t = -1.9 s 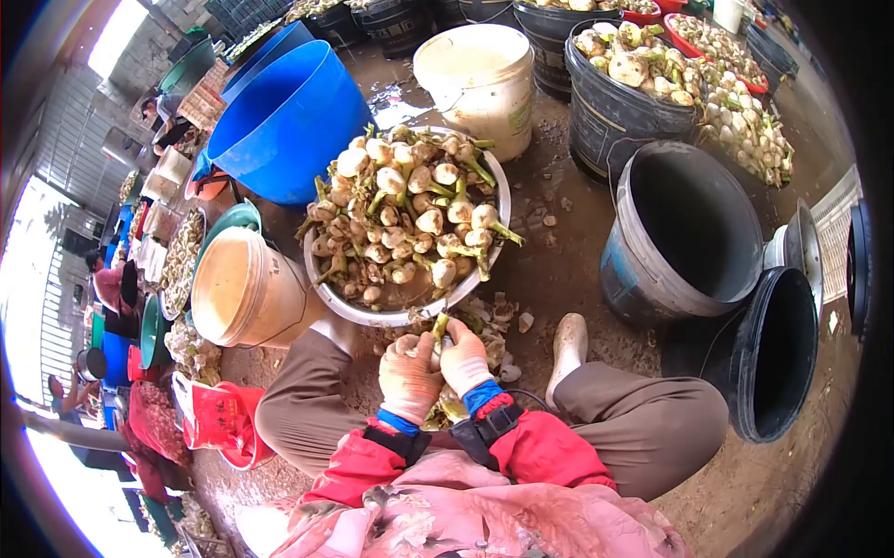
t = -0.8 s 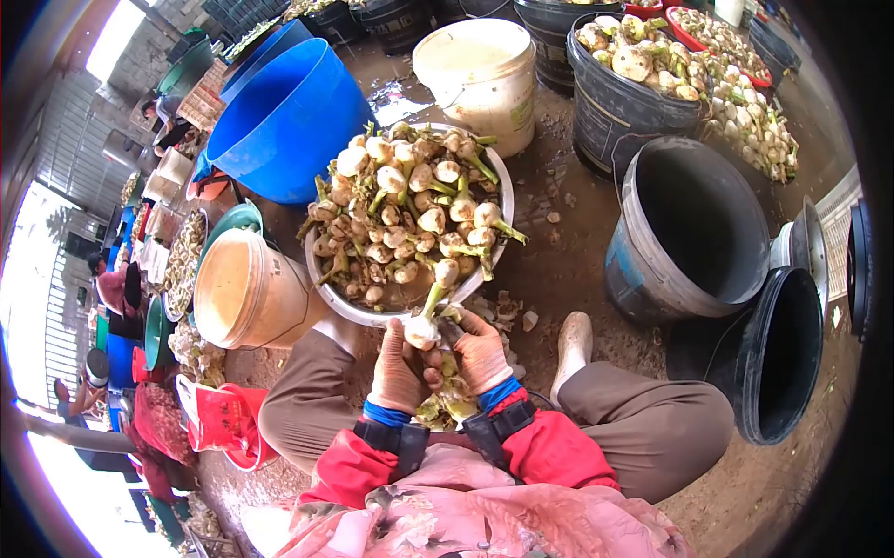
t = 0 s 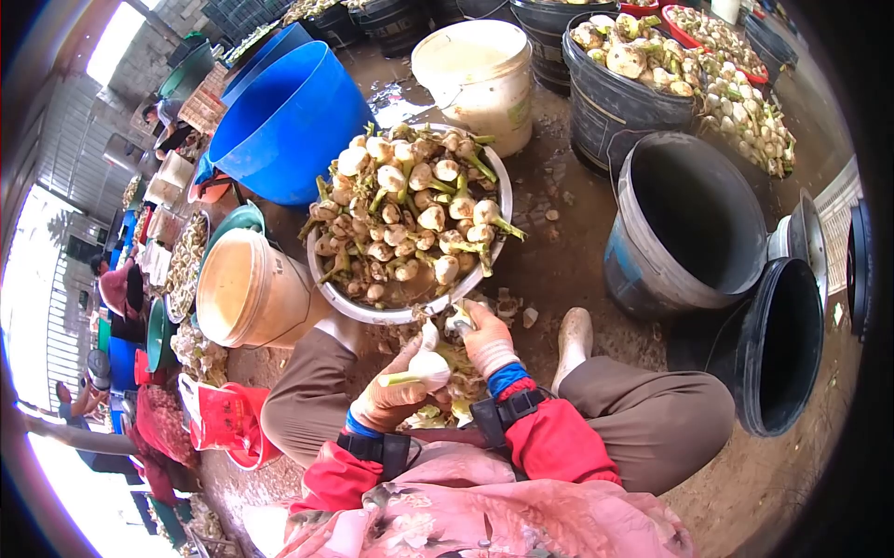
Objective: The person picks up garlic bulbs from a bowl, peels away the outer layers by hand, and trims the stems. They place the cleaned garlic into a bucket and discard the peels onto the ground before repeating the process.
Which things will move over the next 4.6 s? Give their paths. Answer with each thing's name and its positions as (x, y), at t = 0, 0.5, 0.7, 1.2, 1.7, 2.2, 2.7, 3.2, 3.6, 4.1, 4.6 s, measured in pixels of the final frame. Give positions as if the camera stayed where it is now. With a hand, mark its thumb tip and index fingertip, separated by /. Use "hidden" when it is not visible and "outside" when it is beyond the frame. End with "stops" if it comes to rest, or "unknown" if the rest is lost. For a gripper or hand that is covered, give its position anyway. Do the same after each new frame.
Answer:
small knife: (462, 319) (450, 326) (494, 296) (417, 338) (488, 307) (414, 337) (447, 339) (461, 328) (471, 330) (483, 316) (424, 344)
garlic bulb with slim green stem: (426, 370) (405, 336) (387, 336) (393, 334) (385, 343) (390, 342) (402, 342) (438, 76) hidden hidden hidden
garlic bulb with long green stem: (487, 213) (487, 213) (487, 213) (487, 213) (487, 213) (487, 213) (487, 213) (487, 213) (484, 212) (438, 214) (413, 340)
left hand: (429, 388)/(440, 339) (396, 346)/(393, 332) (372, 343)/(381, 329) (390, 345)/(386, 335) (374, 359)/(378, 339) (380, 363)/(372, 351) (357, 331)/(387, 325) (419, 83)/(427, 91) (500, 226)/(500, 205) (458, 228)/(458, 216) (437, 355)/(422, 325)
right hand: (457, 323)/(460, 304) (447, 326)/(440, 301) (482, 296)/(470, 287) (425, 343)/(413, 314) (484, 311)/(481, 291) (415, 336)/(406, 311) (455, 347)/(445, 329) (462, 333)/(459, 322) (466, 327)/(468, 321) (477, 315)/(481, 302) (424, 342)/(419, 319)

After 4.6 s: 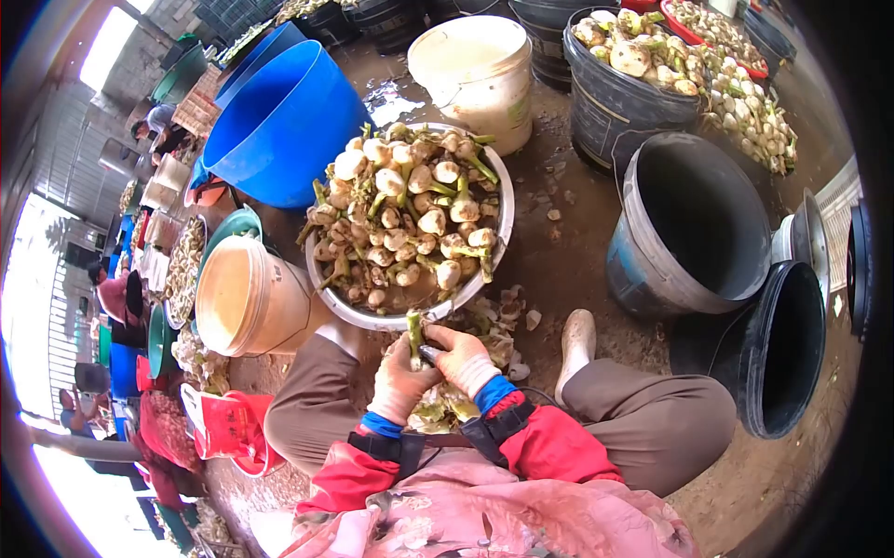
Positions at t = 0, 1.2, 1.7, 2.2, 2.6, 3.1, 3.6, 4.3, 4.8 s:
small knife: (427, 353) (441, 343) (416, 376) (492, 322) (418, 356) (442, 351) (413, 350) (415, 352) (445, 339)
garlic bulb with long green stem: (416, 349) (410, 352) (408, 334) (366, 345) (389, 351) (400, 365) (381, 346) (389, 343) (415, 351)
left hand: (441, 365)/(425, 334) (393, 352)/(401, 338) (402, 349)/(394, 321) (339, 343)/(350, 338) (389, 352)/(380, 353) (363, 361)/(374, 352) (346, 353)/(358, 342) (390, 358)/(375, 345) (399, 360)/(396, 345)
right hand: (428, 351)/(422, 328) (433, 343)/(428, 322) (411, 374)/(403, 359) (481, 330)/(474, 308) (419, 357)/(417, 330) (451, 356)/(442, 338) (412, 356)/(402, 337) (416, 351)/(413, 320) (449, 341)/(442, 320)

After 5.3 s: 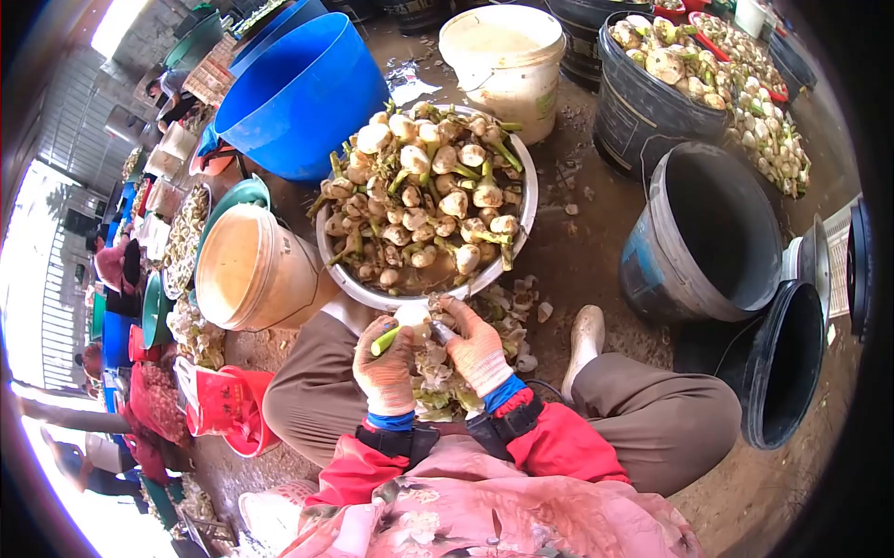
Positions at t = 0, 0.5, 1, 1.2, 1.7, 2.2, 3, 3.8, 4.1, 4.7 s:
small knife: (441, 331) (458, 323) (442, 334) (460, 325) (447, 336) (489, 311) (433, 340) (449, 351) (455, 353) (461, 340)
garlic bulb with long green stem: (411, 321) (432, 324) (418, 325) (433, 327) (424, 329) (433, 338) (404, 335) (319, 320) (209, 259) hidden
left hand: (409, 334)/(391, 323) (435, 344)/(420, 329) (427, 342)/(408, 330) (443, 345)/(426, 332) (437, 343)/(419, 336) (409, 346)/(417, 328) (400, 347)/(386, 334) (287, 325)/(295, 312) (199, 279)/(214, 263) (407, 240)/(387, 225)
right hand: (440, 338)/(440, 302) (458, 326)/(453, 301) (445, 337)/(444, 308) (462, 326)/(457, 300) (451, 338)/(446, 308) (483, 318)/(483, 294) (435, 342)/(430, 308) (448, 349)/(440, 329) (454, 351)/(443, 334) (459, 346)/(451, 334)

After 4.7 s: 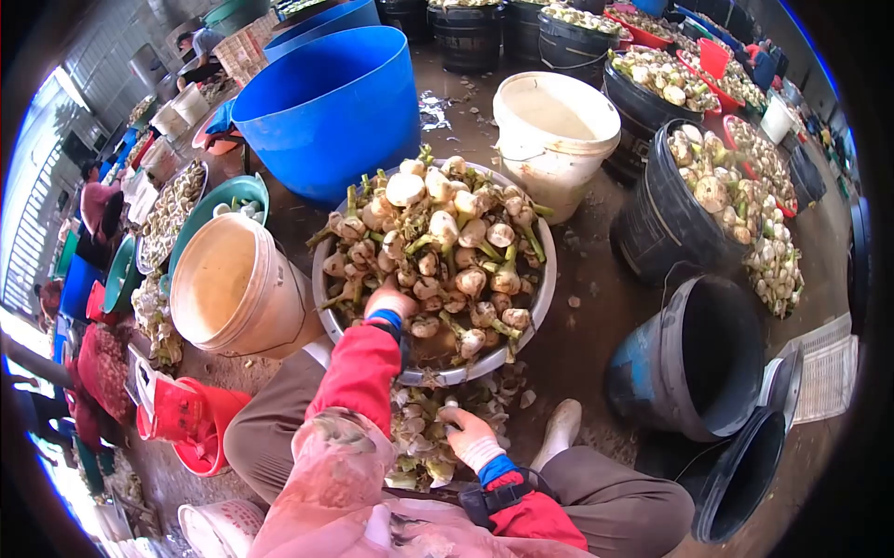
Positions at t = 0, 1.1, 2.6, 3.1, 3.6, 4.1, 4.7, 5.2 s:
small knife: (450, 423) (451, 425) (444, 423) (494, 412) (433, 432) (449, 426) (541, 393) (435, 444)
garlic bulb with thick stem: (390, 285) (427, 430) (428, 440) (437, 456) (429, 457) (430, 443) (451, 422) (392, 419)
left hand: (412, 305)/(393, 281) (438, 447)/(421, 401) (442, 450)/(432, 441) (409, 458)/(400, 430) (416, 444)/(408, 402) (447, 436)/(433, 406) (406, 436)/(406, 419) (353, 439)/(359, 416)
right hand: (448, 428)/(441, 414) (449, 426)/(446, 399) (446, 422)/(442, 402) (486, 409)/(490, 395) (437, 438)/(424, 410) (445, 427)/(443, 403) (543, 393)/(555, 373) (443, 454)/(429, 434)

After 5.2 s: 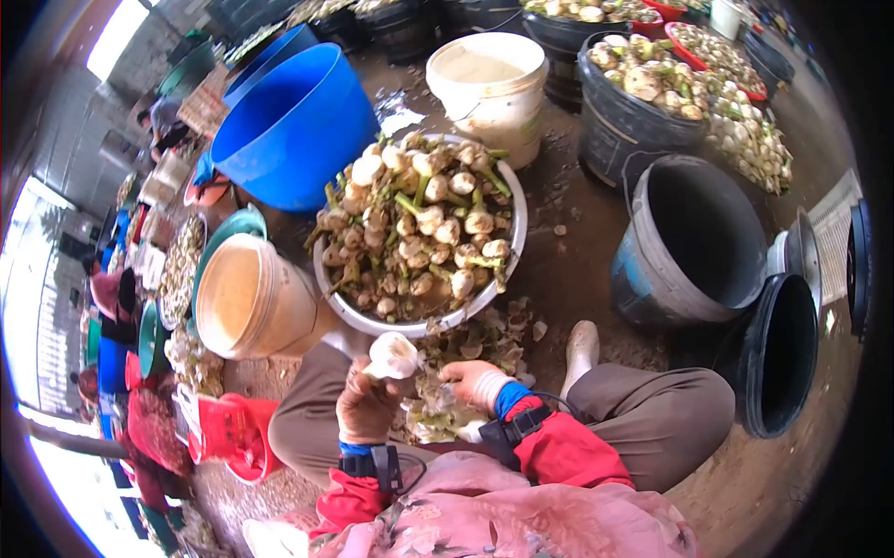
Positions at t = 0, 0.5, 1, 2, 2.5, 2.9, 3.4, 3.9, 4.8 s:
small knife: (450, 384) (456, 369) (469, 358) (442, 344) (413, 348) (416, 359) (389, 381) (388, 390) (386, 406)
garlic bulb with thick stem: (393, 356) (485, 219) hidden hidden hidden hidden hidden hidden hidden
garlic bulb with short green stem: hidden hidden (501, 187) (421, 341) (392, 352) (396, 367) (373, 394) (375, 388) (365, 406)
left hand: (360, 380)/(364, 360) (454, 239)/(455, 228) (502, 196)/(507, 186) (431, 367)/(419, 337) (400, 383)/(379, 352) (395, 404)/(369, 368) (351, 396)/(362, 386) (380, 412)/(339, 373) (359, 403)/(359, 380)
right hand: (458, 391)/(443, 376) (456, 375)/(450, 363) (470, 358)/(466, 346) (443, 344)/(438, 321) (399, 360)/(394, 343) (402, 377)/(398, 357) (377, 382)/(376, 369) (371, 377)/(374, 361) (382, 409)/(370, 394)

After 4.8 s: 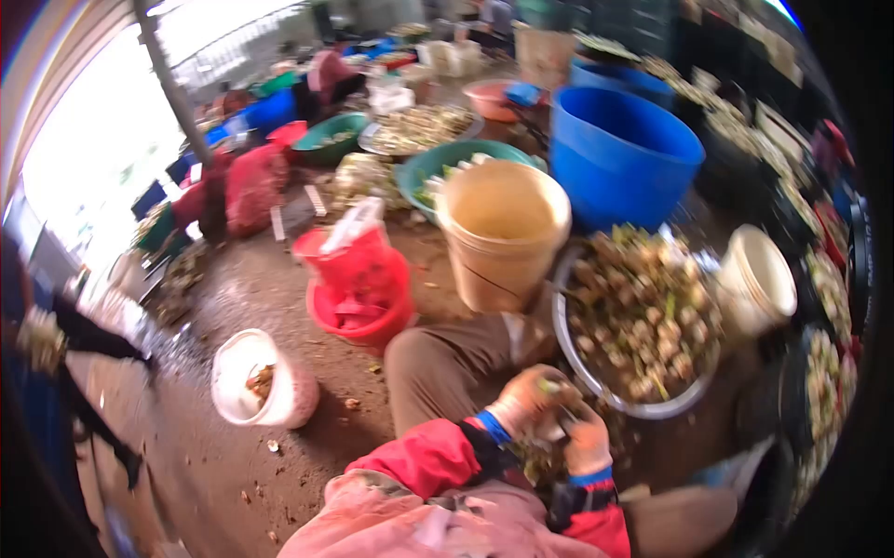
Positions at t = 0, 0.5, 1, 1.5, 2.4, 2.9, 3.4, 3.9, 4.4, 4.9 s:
small knife: (566, 417) (570, 412) (633, 409) (565, 427) (571, 422) (594, 403) (589, 406) (599, 414) (599, 410) hidden
garlic bulb with short green stem: (553, 402) (532, 403) (552, 385) (539, 364) hidden hidden hidden hidden hidden hidden
large garlic bulb with green stem: hidden hidden hidden hidden (575, 270) (598, 358) (573, 394) (578, 403) (585, 408) (577, 394)
left hand: (569, 399)/(565, 380) (533, 368)/(548, 385) (538, 364)/(548, 373) (520, 349)/(537, 361) (581, 295)/(576, 273) (600, 352)/(600, 337) (585, 413)/(570, 380) (568, 373)/(588, 402) (588, 427)/(593, 374) (566, 371)/(581, 387)
right hand: (563, 416)/(562, 397) (570, 415)/(577, 397) (629, 407)/(642, 388) (572, 434)/(570, 418) (573, 423)/(571, 412) (590, 396)/(603, 391) (588, 405)/(601, 384) (597, 414)/(600, 391) (602, 403)/(602, 393) (606, 409)/(600, 396)

